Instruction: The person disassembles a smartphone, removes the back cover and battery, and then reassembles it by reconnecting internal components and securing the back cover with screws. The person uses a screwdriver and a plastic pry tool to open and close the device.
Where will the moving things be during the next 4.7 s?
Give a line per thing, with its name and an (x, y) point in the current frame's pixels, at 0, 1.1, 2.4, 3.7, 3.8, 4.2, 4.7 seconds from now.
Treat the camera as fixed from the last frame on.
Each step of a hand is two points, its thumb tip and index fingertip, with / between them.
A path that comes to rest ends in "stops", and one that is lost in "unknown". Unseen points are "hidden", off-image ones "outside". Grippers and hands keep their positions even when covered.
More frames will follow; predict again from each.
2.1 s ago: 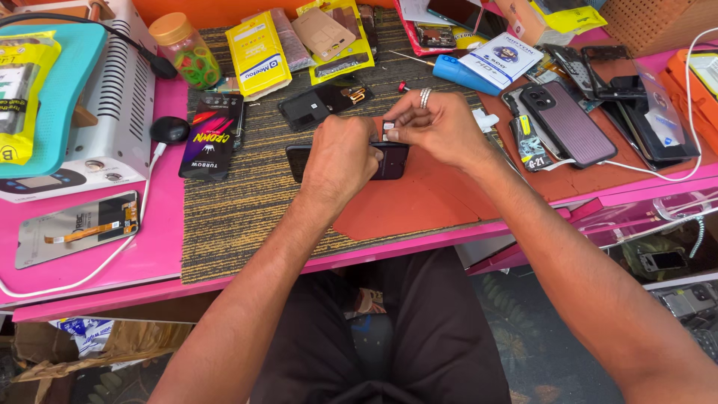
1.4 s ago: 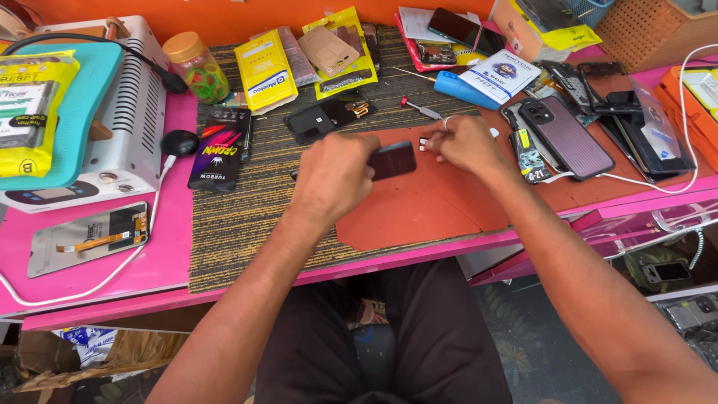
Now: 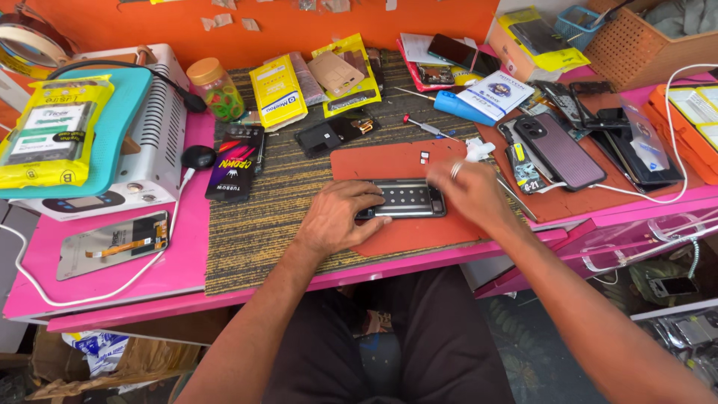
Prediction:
left hand: (386, 222)/(378, 204) (328, 176)/(326, 173) (332, 181)/(331, 178) stops
right hand: (432, 177)/(432, 167) (441, 155)/(440, 157) (441, 158)/(439, 158) (443, 156)/(441, 151) (481, 151)/(479, 142) (524, 201)/(525, 185) (534, 193)/(536, 185)

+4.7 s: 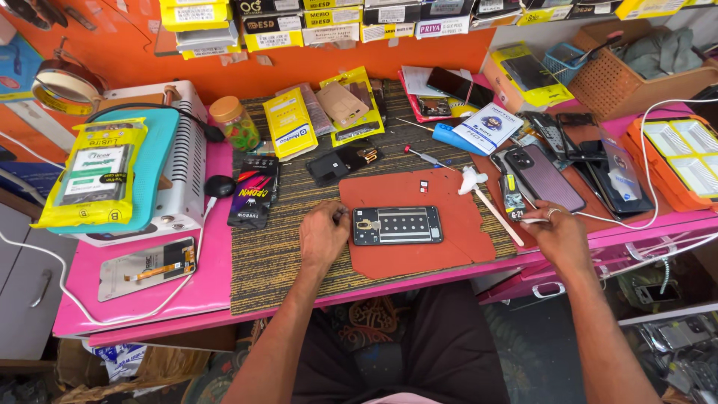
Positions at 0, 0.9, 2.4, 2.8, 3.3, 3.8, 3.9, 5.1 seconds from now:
black phone display panel with flex cable: (343, 162) (343, 162) (345, 159) (349, 142) (361, 169) (368, 182) (366, 179) (369, 187)
glue tube with yellow label: (513, 196) (410, 171) (452, 148) (432, 147) (427, 142) (425, 147) (421, 152) (382, 161)
left hand: (344, 215)/(343, 211) (383, 173)/(384, 161) (369, 156)/(356, 142) (343, 142)/(333, 131) (355, 165)/(357, 171) (354, 170)/(356, 155) (346, 176)/(360, 147) (346, 212)/(335, 152)
right hand: (525, 225)/(527, 217) (420, 171)/(424, 153) (459, 151)/(454, 141) (440, 147)/(432, 141) (435, 142)/(432, 136) (433, 146)/(428, 141) (428, 151)/(423, 147) (378, 169)/(381, 157)

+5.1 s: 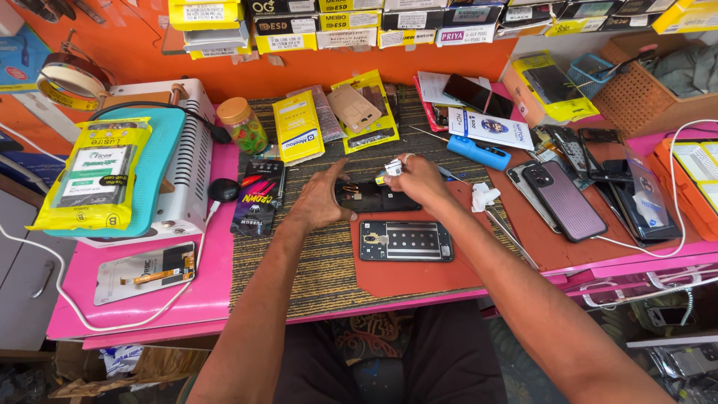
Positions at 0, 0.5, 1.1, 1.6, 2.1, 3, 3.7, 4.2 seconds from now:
black phone display panel with flex cable: (377, 196) (377, 196) (375, 192) (374, 194) (375, 196) (368, 194) (349, 196) (341, 196)
glue tube with yellow label: (392, 171) (398, 168) (424, 164) (428, 173) (429, 187) (392, 192) (355, 191) (342, 188)
left hand: (352, 221)/(342, 158) (351, 222)/(341, 158) (352, 221)/(338, 157) (351, 220)/(338, 159) (351, 221)/(337, 159) (349, 220)/(337, 159) (334, 222)/(330, 150) (335, 224)/(327, 152)
right hand: (387, 177)/(390, 164) (394, 178)/(399, 163) (421, 173)/(426, 159) (426, 180)/(428, 161) (428, 192)/(426, 182) (392, 199)/(387, 183) (356, 200)/(352, 184) (342, 195)/(339, 176)

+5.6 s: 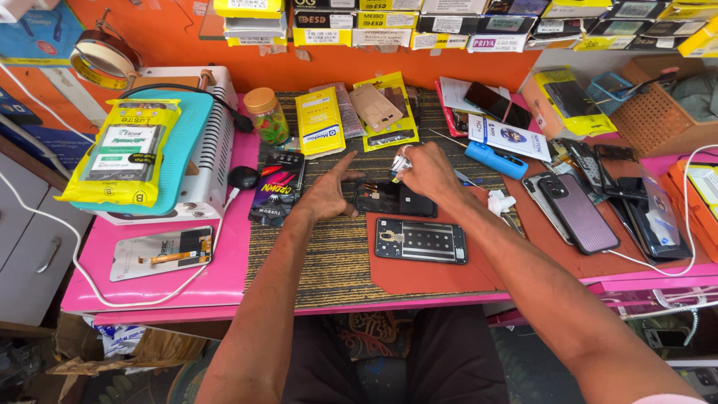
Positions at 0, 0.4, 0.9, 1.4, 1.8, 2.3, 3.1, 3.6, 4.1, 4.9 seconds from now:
glue tube with yellow label: (401, 166) (431, 171) (452, 189) (514, 191) (521, 209) (520, 212) (514, 208) (492, 189) stops
small red-capped screwdriver: (462, 176) (462, 176) (462, 176) (462, 176) (462, 176) (482, 149) (374, 154) stops
left hand: (356, 220)/(353, 149) (357, 221)/(354, 150) (356, 220)/(354, 151) (368, 191)/(358, 145) (453, 173)/(465, 156) (463, 159)/(469, 153) (454, 178)/(440, 170) (452, 168)/(451, 166) (452, 162)/(455, 177) (460, 164)/(461, 180)
right hand: (401, 172)/(398, 156) (432, 178)/(430, 164) (450, 196)/(449, 182) (535, 196)/(515, 180) (532, 207)/(524, 196) (531, 207)/(526, 203) (521, 204)/(517, 199) (494, 185)/(497, 179) stops

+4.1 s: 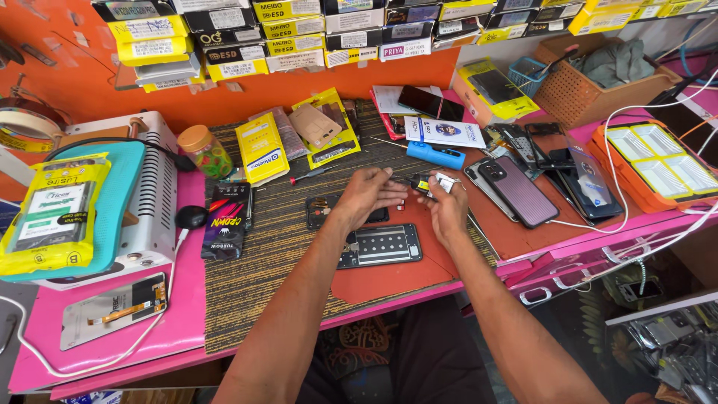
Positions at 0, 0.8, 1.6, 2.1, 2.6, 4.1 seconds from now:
black phone display panel with flex cable: (342, 211) (342, 211) (342, 211) (342, 211) (350, 208) (361, 205)
glue tube with yellow label: (434, 184) (434, 183) (429, 187) (451, 183) stops
left hand: (387, 168)/(394, 181) (394, 168)/(399, 183) (399, 176)/(395, 193) (358, 181)/(353, 154) (323, 217)/(321, 193) (331, 191)/(352, 196)
right hand: (433, 178)/(434, 173) (435, 178)/(434, 173) (426, 183)/(428, 174) (441, 181)/(453, 171) (434, 191)/(442, 167) (344, 212)/(350, 205)

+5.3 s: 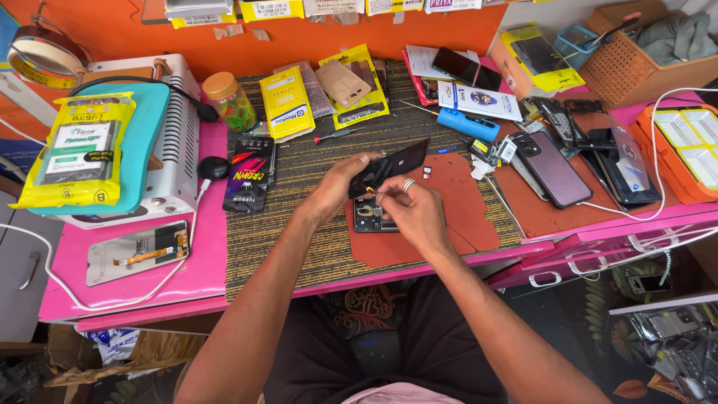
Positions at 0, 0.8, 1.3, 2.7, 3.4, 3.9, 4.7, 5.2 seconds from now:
black phone display panel with flex cable: (388, 168) (392, 173) (391, 179) (393, 189) (394, 185) (397, 182) (402, 191) (397, 194)
left hand: (364, 156)/(384, 158) (369, 160)/(386, 161) (365, 175)/(380, 172) (367, 186)/(379, 184) (366, 182)/(378, 182) (367, 180)/(380, 181) (374, 201)/(382, 191) (373, 199)/(380, 189)
right hand: (381, 196)/(379, 192) (380, 181)/(378, 179) (382, 222)/(381, 215) (410, 225)/(374, 230) (405, 223)/(379, 222) (376, 208)/(375, 195) (388, 234)/(379, 228) (378, 244)/(377, 238)

